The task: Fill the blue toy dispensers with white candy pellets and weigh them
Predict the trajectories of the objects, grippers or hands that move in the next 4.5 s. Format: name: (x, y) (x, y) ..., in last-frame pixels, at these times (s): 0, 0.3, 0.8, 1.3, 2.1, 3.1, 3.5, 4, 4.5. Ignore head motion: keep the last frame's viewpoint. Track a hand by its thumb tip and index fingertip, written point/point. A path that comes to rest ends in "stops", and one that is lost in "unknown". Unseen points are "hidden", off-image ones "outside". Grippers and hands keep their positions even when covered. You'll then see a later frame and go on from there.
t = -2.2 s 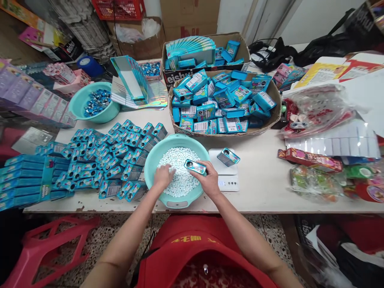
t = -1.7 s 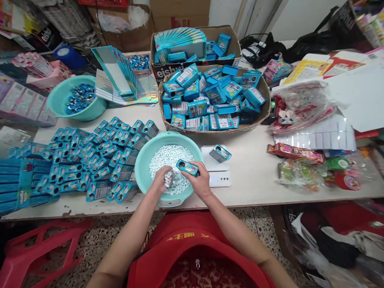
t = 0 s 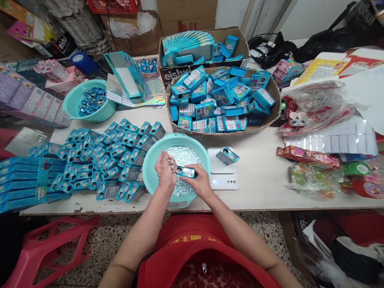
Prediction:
blue toy dispenser: (227, 156) (227, 156) (231, 155) (137, 170) (109, 198) stops
blue toy dispenser: (185, 172) (194, 185) (241, 200) (227, 160) (226, 159) (197, 172) (187, 174) (191, 170) (229, 158)
left hand: (166, 149)/(169, 158) (180, 160)/(175, 160) (224, 157)/(233, 148) (140, 177)/(130, 166) (109, 203)/(99, 195) (166, 153)/(169, 166) (164, 152)/(172, 163) (172, 142)/(176, 152) (190, 124)/(189, 116)
right hand: (180, 177)/(184, 167) (192, 192)/(195, 179) (240, 202)/(243, 194) (223, 161)/(231, 155) (247, 177)/(249, 175) (196, 177)/(199, 167) (184, 179)/(185, 169) (187, 173)/(190, 163) (229, 158)/(232, 154)

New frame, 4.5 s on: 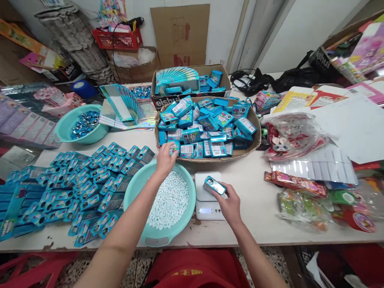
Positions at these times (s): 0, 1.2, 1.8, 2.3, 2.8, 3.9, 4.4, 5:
blue toy dispenser: (173, 148) (177, 231) (176, 224) (158, 214) (167, 206) (166, 206) (160, 209) (174, 201)
left hand: (176, 152)/(175, 144) (175, 182)/(176, 178) (169, 215)/(169, 211) (159, 193)/(157, 193) (145, 187)/(147, 185) (151, 184)/(154, 189) (153, 190)/(155, 194) (177, 219)/(172, 206)
right hand: (214, 189)/(218, 183) (175, 235)/(180, 221) (174, 219)/(181, 210) (154, 208)/(164, 197) (164, 208)/(168, 198) (161, 208)/(167, 198) (155, 212)/(164, 199) (173, 202)/(181, 192)

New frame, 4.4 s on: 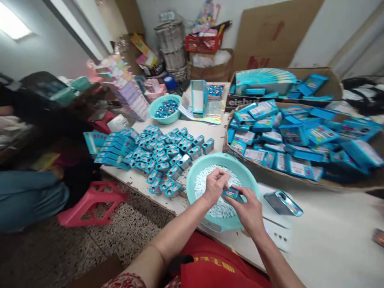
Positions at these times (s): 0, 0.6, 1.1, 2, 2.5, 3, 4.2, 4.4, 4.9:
blue toy dispenser: (283, 203) (283, 203) (283, 203) (283, 203) (283, 203) (283, 203) (255, 190) (254, 204) (240, 198)
blue toy dispenser: (232, 194) (238, 193) (232, 195) (229, 193) (229, 192) (228, 195) (290, 200) stops
left hand: (232, 174)/(228, 178) (228, 212)/(223, 199) (221, 178)/(218, 180) (226, 166)/(223, 173) (227, 165)/(226, 171) (234, 171)/(230, 174) (261, 198)/(255, 185) (258, 212)/(251, 195) (216, 174)/(222, 181)
right hand: (226, 194)/(231, 187) (238, 194)/(244, 189) (231, 197)/(235, 192) (227, 194)/(233, 188) (225, 194)/(233, 187) (228, 198)/(234, 191) (299, 206)/(310, 201) (268, 220)/(273, 200) (242, 204)/(246, 197)

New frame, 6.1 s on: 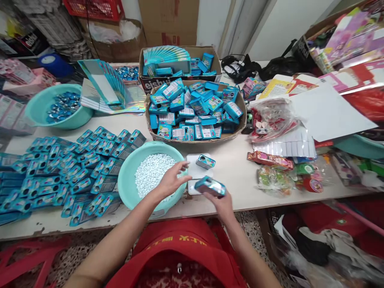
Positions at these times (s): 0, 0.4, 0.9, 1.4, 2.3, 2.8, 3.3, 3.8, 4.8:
blue toy dispenser: (210, 187) (235, 183) (236, 185) (236, 185) (236, 185) (236, 185) (236, 185) (236, 185) (227, 171)
blue toy dispenser: (206, 162) (204, 161) (176, 180) (172, 180) (185, 174) (203, 163) (203, 163) (203, 163) (129, 162)
left hand: (191, 175)/(192, 163) (205, 165)/(205, 158) (149, 163)/(164, 166) (154, 164)/(159, 167) (160, 162)/(164, 165) (165, 179)/(164, 179) (184, 160)/(191, 157) (187, 156)/(190, 156) (130, 166)/(120, 156)
right hand: (204, 191)/(209, 184) (233, 183)/(250, 181) (177, 185)/(178, 176) (171, 186)/(175, 176) (184, 181)/(188, 171) (202, 167)/(207, 161) (196, 201)/(196, 202) (192, 197)/(190, 194) (225, 172)/(231, 168)

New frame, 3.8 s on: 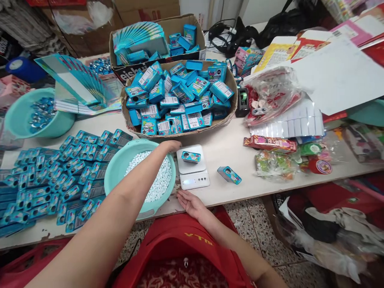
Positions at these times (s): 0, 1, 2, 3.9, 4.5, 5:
blue toy dispenser: (229, 175) (218, 163) (202, 156) (155, 181) (153, 185) (103, 227)
blue toy dispenser: (191, 157) (100, 170) (55, 230) hidden hidden hidden
left hand: (175, 151)/(181, 150) (102, 175)/(89, 165) (144, 163)/(142, 156) unknown
right hand: (182, 194)/(182, 191) (213, 166)/(221, 159) (230, 174)/(236, 171) (138, 201)/(141, 187) (140, 200)/(142, 189) (91, 246)/(95, 219)

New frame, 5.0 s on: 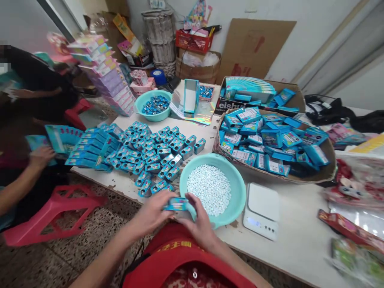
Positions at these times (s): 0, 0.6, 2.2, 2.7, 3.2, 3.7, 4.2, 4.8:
blue toy dispenser: (178, 206) (138, 189) hidden hidden hidden hidden hidden hidden
blue toy dispenser: hidden hidden hidden (226, 117) (230, 123) (258, 209) (242, 214) (222, 195)
left hand: (170, 209)/(175, 200) (128, 192)/(135, 181) unknown
right hand: (181, 218)/(185, 198) (151, 189)/(176, 172) (191, 135)/(203, 134) (215, 123)/(218, 114) (234, 128)/(233, 119) (266, 207)/(265, 203) (239, 211)/(246, 208) (215, 195)/(221, 190)

